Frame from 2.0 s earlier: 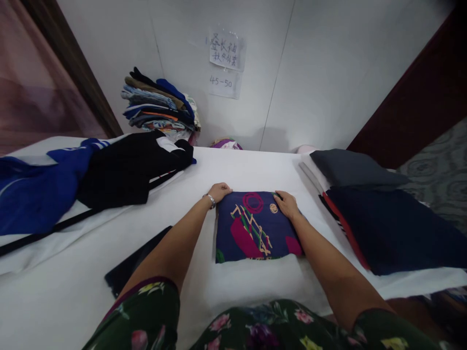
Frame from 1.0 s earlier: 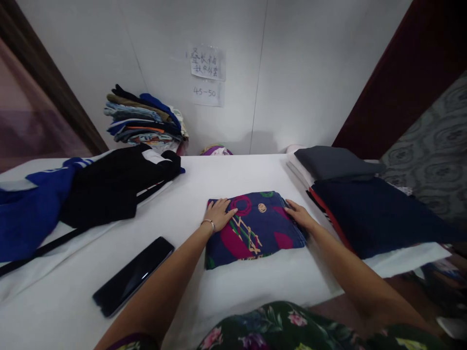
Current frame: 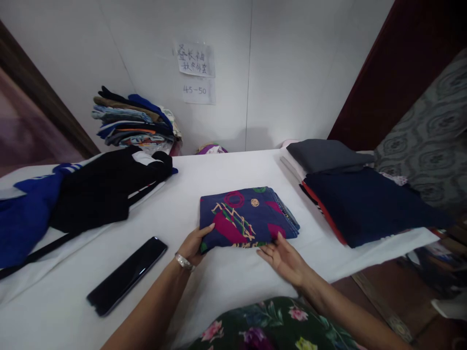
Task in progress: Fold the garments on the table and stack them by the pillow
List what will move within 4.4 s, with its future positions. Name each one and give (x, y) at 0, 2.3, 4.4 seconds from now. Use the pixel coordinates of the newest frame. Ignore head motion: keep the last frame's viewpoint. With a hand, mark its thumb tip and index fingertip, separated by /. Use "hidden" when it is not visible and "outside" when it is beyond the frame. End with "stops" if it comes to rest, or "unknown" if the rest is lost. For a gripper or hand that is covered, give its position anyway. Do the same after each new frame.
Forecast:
folded navy garment with magenta print: (247, 218) (376, 184) hidden
right hand: (275, 233)/(269, 236) (397, 189)/(396, 189) (271, 231)/(265, 219)

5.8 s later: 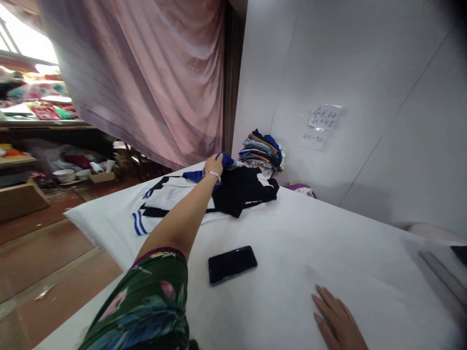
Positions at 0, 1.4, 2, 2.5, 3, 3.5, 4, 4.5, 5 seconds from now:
blue and white zip jacket: (207, 170) hidden outside (434, 342) (393, 327) (394, 337) (377, 323) outside hidden

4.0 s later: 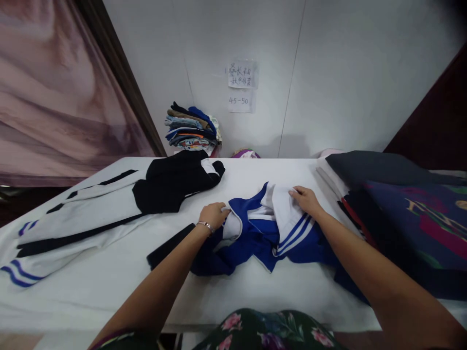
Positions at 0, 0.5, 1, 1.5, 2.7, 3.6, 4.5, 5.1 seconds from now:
blue and white zip jacket: (261, 231) (268, 231) (269, 227) (269, 208) (262, 220) (265, 229) (273, 236) (269, 234)
left hand: (228, 210)/(227, 212) (219, 202)/(219, 205) (204, 185)/(203, 189) (164, 99)/(164, 107) (261, 247)/(262, 245) (237, 244)/(237, 232) (271, 245)/(269, 247) (242, 227)/(237, 215)
right hand: (289, 193)/(292, 197) (327, 200)/(324, 198) (344, 194)/(342, 191) (388, 142)/(394, 136) (339, 246)/(330, 233) (288, 264)/(277, 255) (271, 203)/(267, 199) (259, 178)/(257, 179)

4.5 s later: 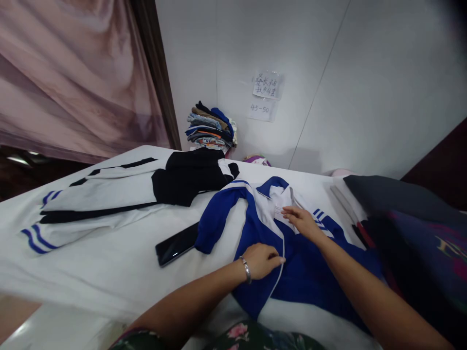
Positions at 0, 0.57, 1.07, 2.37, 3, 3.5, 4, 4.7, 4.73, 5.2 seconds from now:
left hand: (282, 258)/(278, 259) (252, 233)/(247, 220) (250, 220)/(248, 221) (252, 224)/(251, 230) (255, 228)/(253, 227) (236, 215)/(231, 213) unknown
right hand: (285, 214)/(281, 208) (272, 186)/(270, 187) (277, 188)/(282, 182) (280, 234)/(282, 218) (285, 232)/(283, 219) (254, 236)/(256, 222) (254, 238)/(256, 224) (254, 238)/(255, 225) (254, 239)/(255, 225) (269, 201)/(270, 195)

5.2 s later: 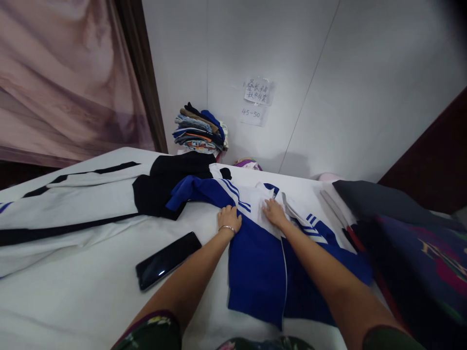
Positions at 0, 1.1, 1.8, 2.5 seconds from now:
right hand: (263, 208)/(264, 201) (251, 233)/(250, 218) (315, 231)/(310, 225) (318, 227)/(322, 234)

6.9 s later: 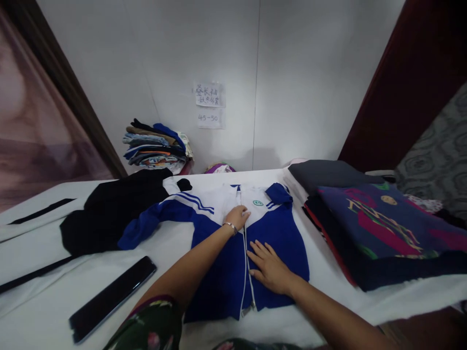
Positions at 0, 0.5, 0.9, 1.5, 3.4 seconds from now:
right hand: (251, 273)/(244, 252) (283, 206)/(281, 196) (287, 189)/(286, 190) (290, 192)/(293, 192) (298, 263)/(307, 240)

